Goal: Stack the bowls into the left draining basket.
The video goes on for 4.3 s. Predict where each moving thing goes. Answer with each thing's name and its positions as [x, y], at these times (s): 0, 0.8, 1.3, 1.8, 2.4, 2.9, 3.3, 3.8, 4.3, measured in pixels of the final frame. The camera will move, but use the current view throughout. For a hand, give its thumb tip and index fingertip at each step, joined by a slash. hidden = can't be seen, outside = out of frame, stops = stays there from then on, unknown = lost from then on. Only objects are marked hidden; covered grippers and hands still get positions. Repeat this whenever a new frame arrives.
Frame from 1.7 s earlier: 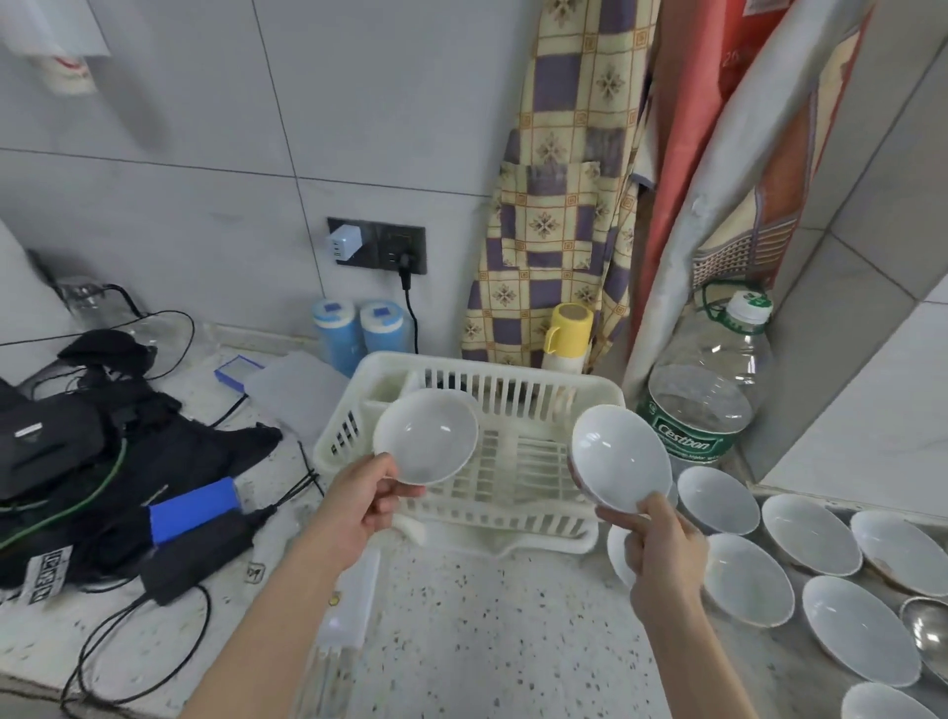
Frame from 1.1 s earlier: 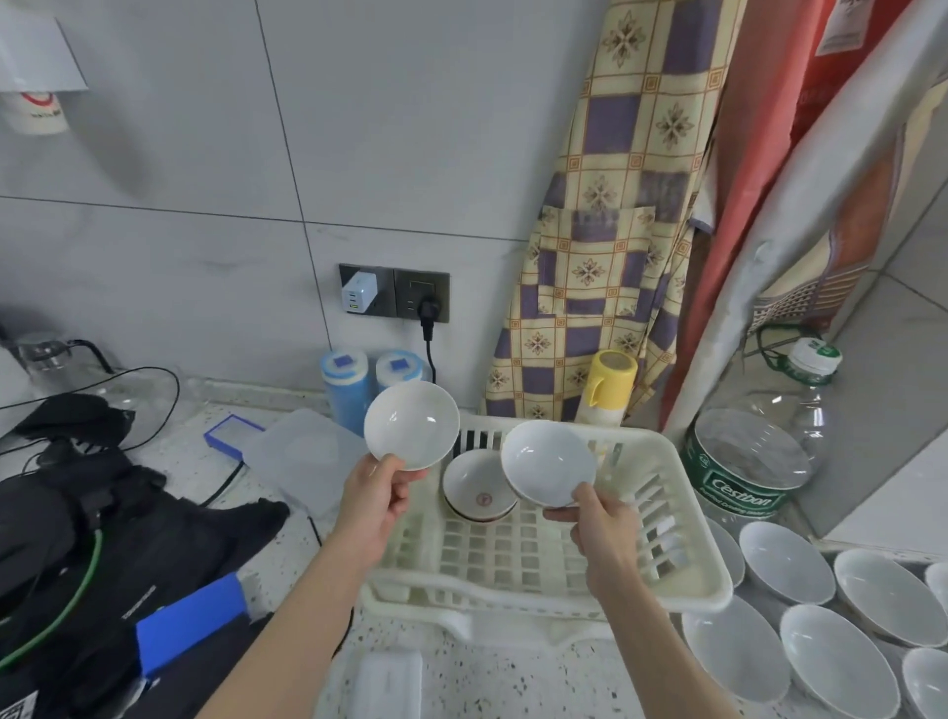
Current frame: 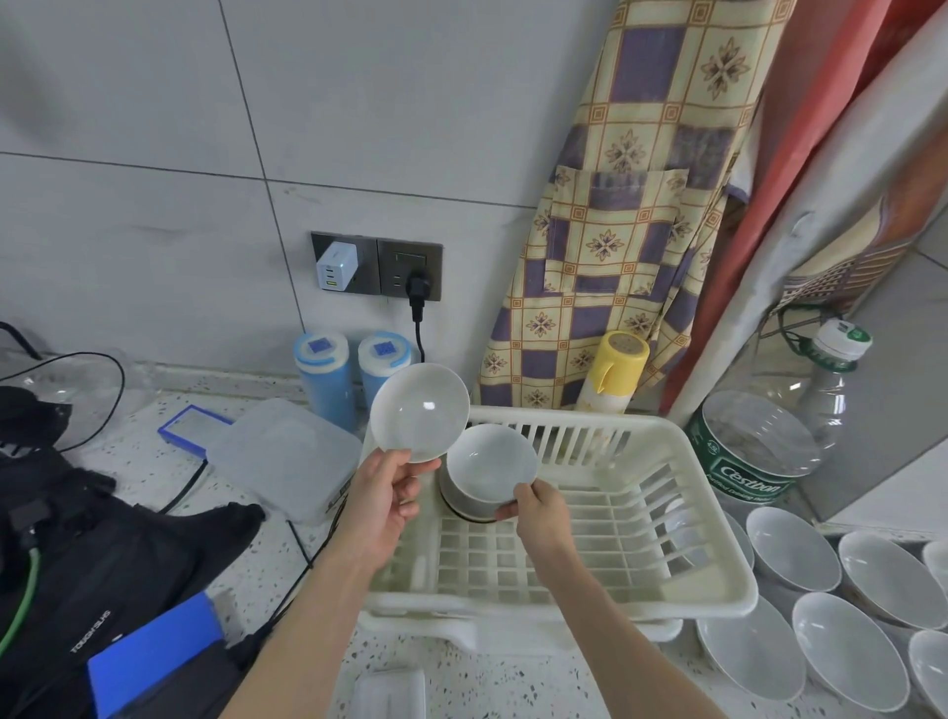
small white ceramic bowl: [419, 411] [432, 423] [450, 449] [487, 473] [487, 475] [486, 469] [485, 469] [483, 467] [494, 470]
small white ceramic bowl: [492, 464] [487, 481] [499, 483] [492, 496] [483, 511] stops
left hand: [411, 455]/[417, 447] [418, 464]/[420, 444] [422, 487]/[426, 462] [464, 495]/[466, 475] [451, 484]/[441, 463] [462, 495]/[442, 457] [461, 492]/[436, 452] [463, 496]/[438, 452] [426, 469]/[429, 459]
right hand: [523, 492]/[506, 495] [516, 503]/[513, 487] [517, 483]/[523, 475] [518, 497]/[505, 488] [523, 495]/[508, 504] [525, 484]/[509, 482] [521, 485]/[511, 498] [514, 482]/[499, 501] [543, 492]/[537, 495]

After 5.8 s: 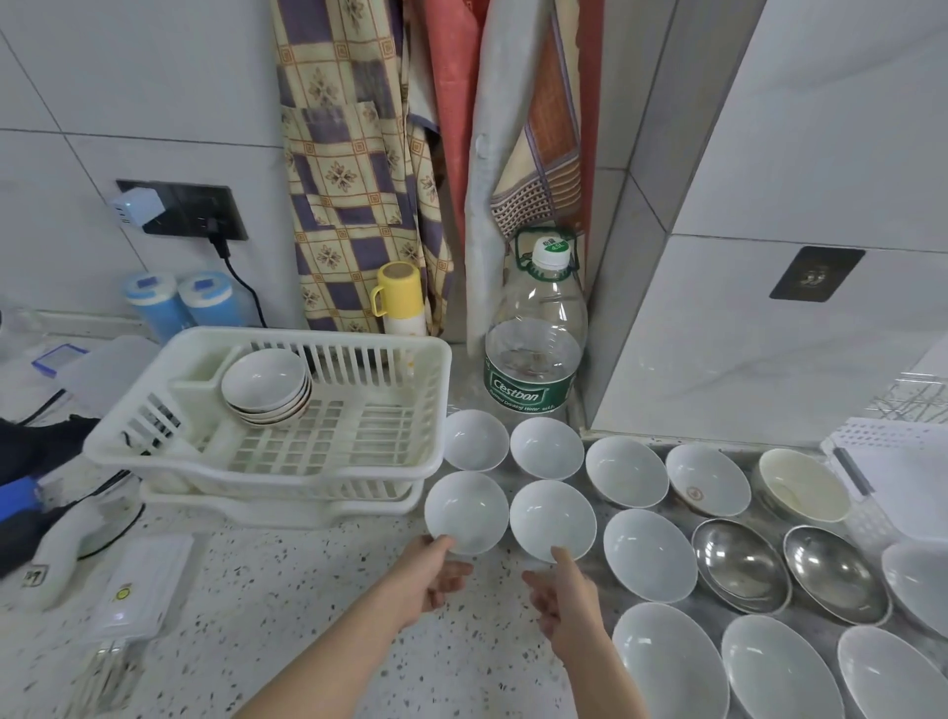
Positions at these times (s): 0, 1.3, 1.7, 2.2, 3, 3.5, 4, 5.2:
small white ceramic bowl: [467, 513] [342, 488] [251, 437] [210, 372] [208, 369] [201, 366] [206, 370] [355, 383]
small white ceramic bowl: [552, 520] [468, 420] [374, 372] [358, 394] [355, 400] [351, 398] [349, 400] [338, 420]
left hand: [451, 542]/[451, 544] [272, 511]/[299, 508] [188, 454]/[206, 453] [169, 399]/[175, 389] [170, 393]/[178, 384] [169, 391]/[180, 384] [171, 394]/[184, 387] [314, 391]/[319, 409]
right hand: [551, 551]/[544, 566] [468, 467]/[463, 460] [382, 397]/[394, 391] [365, 415]/[379, 399] [366, 417]/[382, 406] [363, 423]/[379, 397] [360, 417]/[382, 399] [377, 404]/[377, 391]

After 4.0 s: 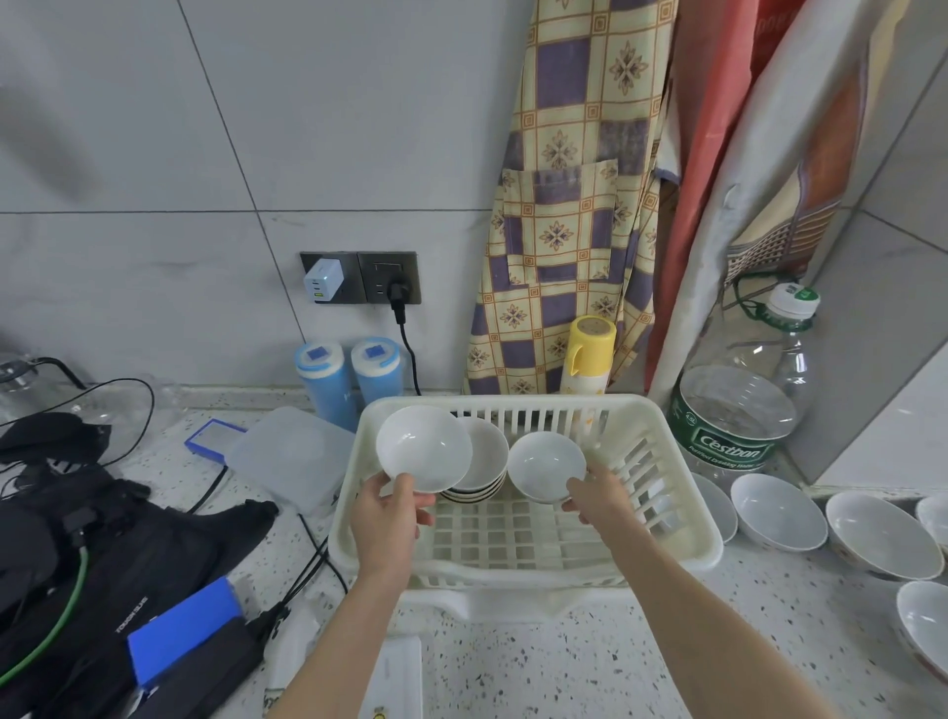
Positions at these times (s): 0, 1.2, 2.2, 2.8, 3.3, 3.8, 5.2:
small white ceramic bowl: [424, 448] [568, 449] [546, 458] stops
small white ceramic bowl: [547, 467] [537, 491] stops
small white ceramic bowl: [715, 508] [715, 508] [715, 508] [715, 508] [715, 508] [715, 508] [748, 550]
small white ceramic bowl: [779, 511] [779, 511] [779, 511] [779, 511] [779, 511] [779, 511] [863, 510]
left hand: [405, 481]/[410, 470] [538, 464]/[538, 483] [543, 486]/[541, 487] [529, 508]/[537, 509] [725, 569]/[734, 581] [738, 543]/[733, 555] [729, 587]/[726, 579]
right hand: [576, 488]/[581, 464] [602, 474]/[595, 458] [573, 477]/[580, 460] [597, 452]/[599, 439] [828, 499]/[813, 488] [821, 534]/[813, 540] [882, 555]/[861, 564]

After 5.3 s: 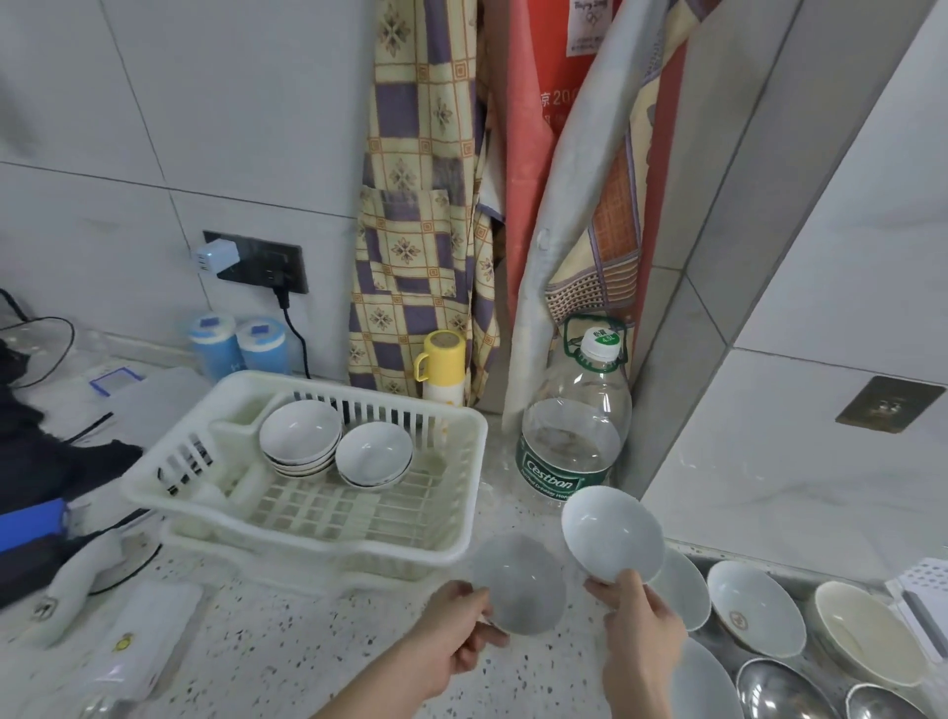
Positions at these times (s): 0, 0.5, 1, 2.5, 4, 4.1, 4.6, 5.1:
small white ceramic bowl: [517, 584] [398, 512] [236, 435] [295, 391] [359, 429] [365, 431] [379, 435] [372, 441]
small white ceramic bowl: [612, 535] [514, 441] [368, 440] [368, 449] [337, 464] stops
left hand: [481, 613]/[486, 606] [353, 551]/[370, 536] [203, 470]/[221, 462] [268, 420]/[277, 413] [319, 437]/[335, 431] [328, 433]/[339, 423] [340, 456]/[336, 409] [343, 457]/[339, 422]
right hand: [620, 582]/[596, 587] [526, 489]/[508, 490] [394, 461]/[371, 474] [391, 458]/[389, 451] [376, 446]/[381, 430] [384, 454]/[386, 432] [395, 458]/[395, 444] [394, 462]/[390, 453]

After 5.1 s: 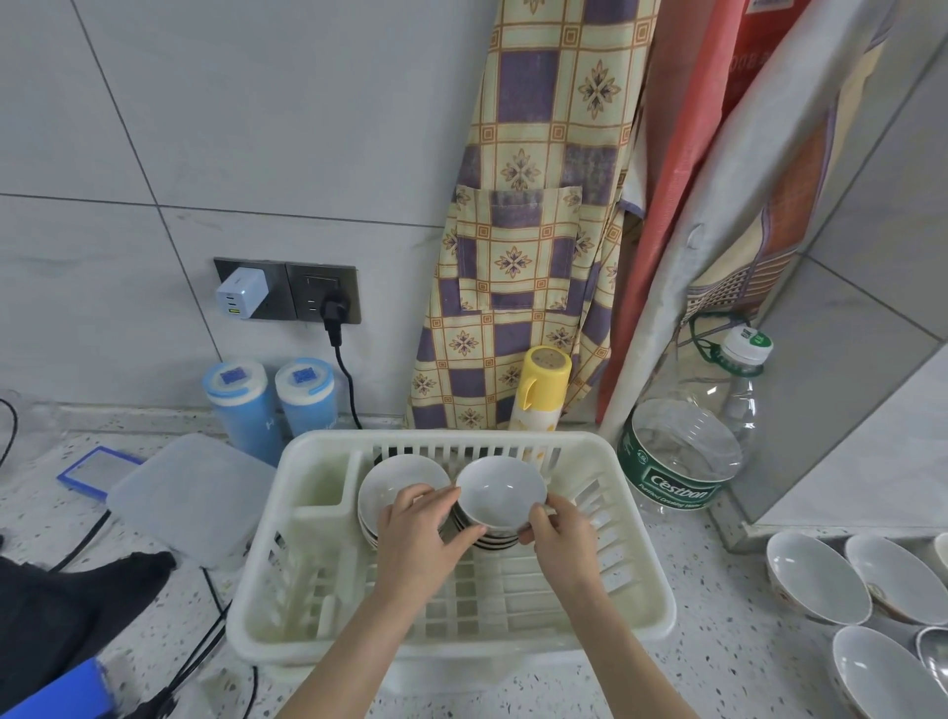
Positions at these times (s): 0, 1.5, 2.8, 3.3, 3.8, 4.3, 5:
larger white ceramic bowl: hidden outside outside outside outside outside [338, 546]
larger white ceramic bowl: hidden outside outside outside outside [695, 573] [466, 565]
left hand: [484, 522]/[457, 478] [502, 581]/[511, 560] outside outside outside [515, 705]/[499, 635] [327, 552]/[322, 523]
right hand: [536, 513]/[523, 502] [646, 590]/[633, 561] outside outside outside [770, 656]/[736, 607] [520, 557]/[506, 591]

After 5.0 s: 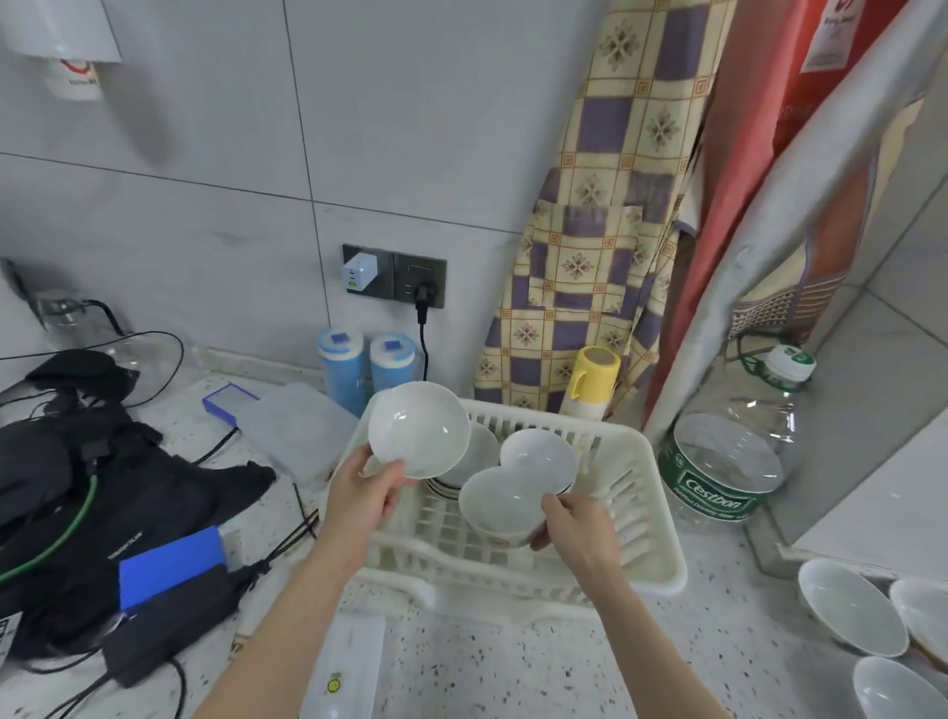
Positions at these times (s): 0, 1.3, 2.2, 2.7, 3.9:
larger white ceramic bowl: [419, 428] [415, 426] [435, 436] [462, 470] [493, 525]
larger white ceramic bowl: [504, 504] [484, 533] [487, 532] [486, 540] hidden
left hand: [400, 464]/[397, 445] [400, 464]/[392, 443] [409, 468]/[405, 452] [424, 483]/[435, 485] [455, 492]/[444, 522]
right hand: [549, 502]/[534, 528] [518, 547]/[520, 557] [506, 569]/[520, 529] [506, 539]/[527, 512] [538, 537]/[543, 544]

